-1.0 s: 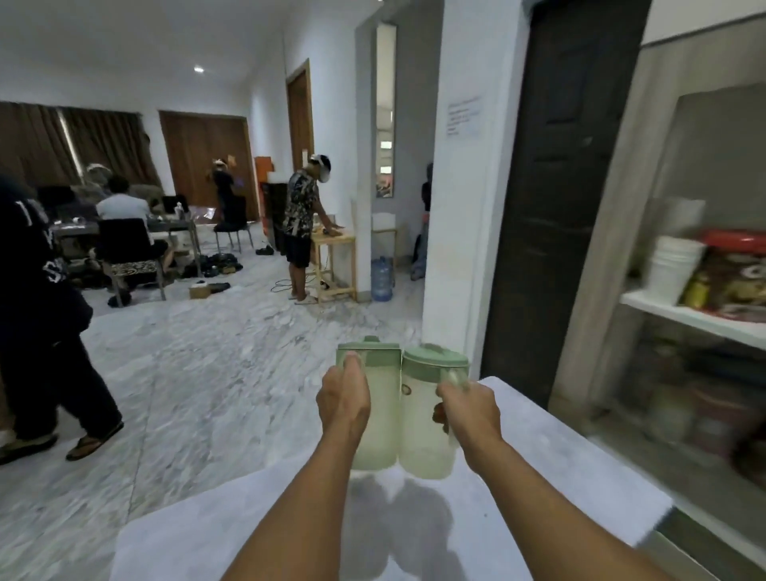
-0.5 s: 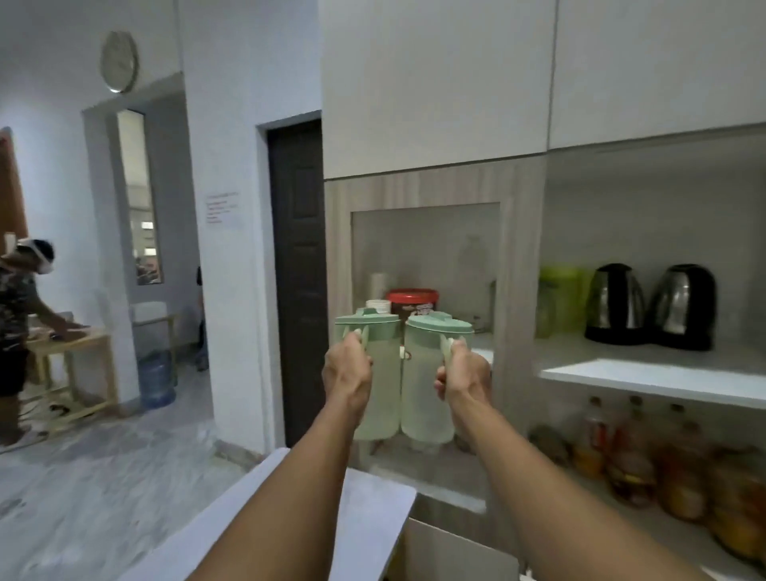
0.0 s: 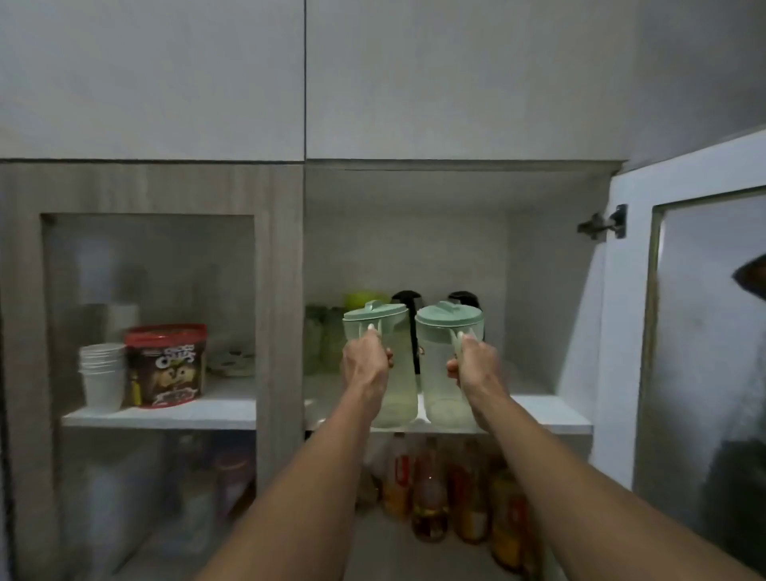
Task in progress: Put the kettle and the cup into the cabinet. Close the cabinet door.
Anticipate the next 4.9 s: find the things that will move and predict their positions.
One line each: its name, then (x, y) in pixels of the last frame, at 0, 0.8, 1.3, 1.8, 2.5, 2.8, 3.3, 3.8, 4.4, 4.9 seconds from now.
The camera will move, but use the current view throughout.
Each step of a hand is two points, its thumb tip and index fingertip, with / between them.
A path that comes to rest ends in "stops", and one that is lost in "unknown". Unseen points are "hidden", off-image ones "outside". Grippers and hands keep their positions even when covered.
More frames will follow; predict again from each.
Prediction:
translucent pitcher with green lid: (381, 363) (442, 347) (446, 340) stops
translucent pitcher with green lid: (450, 363) (504, 354) (502, 346) stops
wood-framed glass cabinet door: (700, 365) (700, 365) (700, 365) (700, 365) (700, 365) (700, 365) (700, 365) outside (763, 464) (600, 468)
left hand: (371, 333)/(391, 346) (449, 332)/(447, 341) (452, 323)/(458, 336) (455, 326)/(437, 337) (532, 357)/(530, 369) (623, 435)/(614, 437) outside unknown
right hand: (470, 333)/(450, 351) (507, 334)/(500, 348) (503, 319)/(501, 344) (519, 329)/(530, 345) (633, 370)/(647, 389) outside unknown

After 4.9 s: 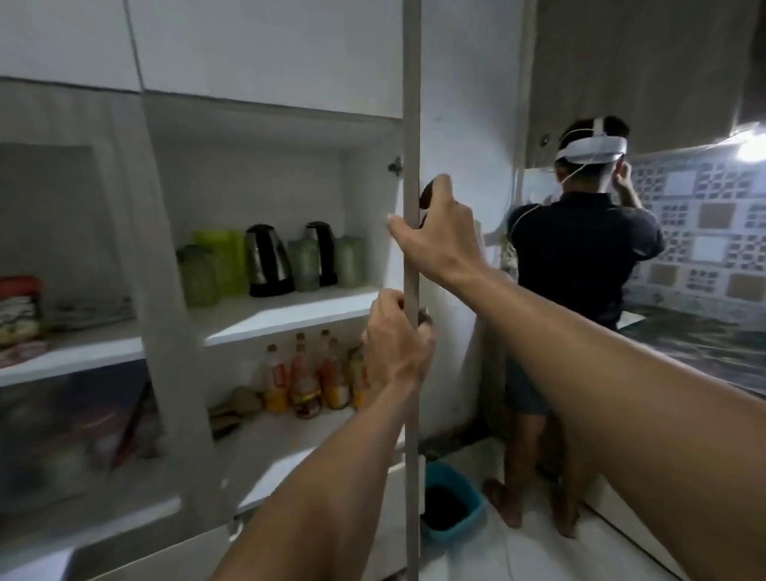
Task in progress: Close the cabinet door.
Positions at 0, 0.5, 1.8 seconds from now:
wood-framed glass cabinet door: (410, 323) (347, 287) (344, 272)
left hand: (424, 311)/(410, 305) (243, 285)/(221, 282) (209, 270)/(132, 248)
right hand: (388, 211)/(419, 203) (191, 226)/(234, 199) (176, 217)/(201, 208)

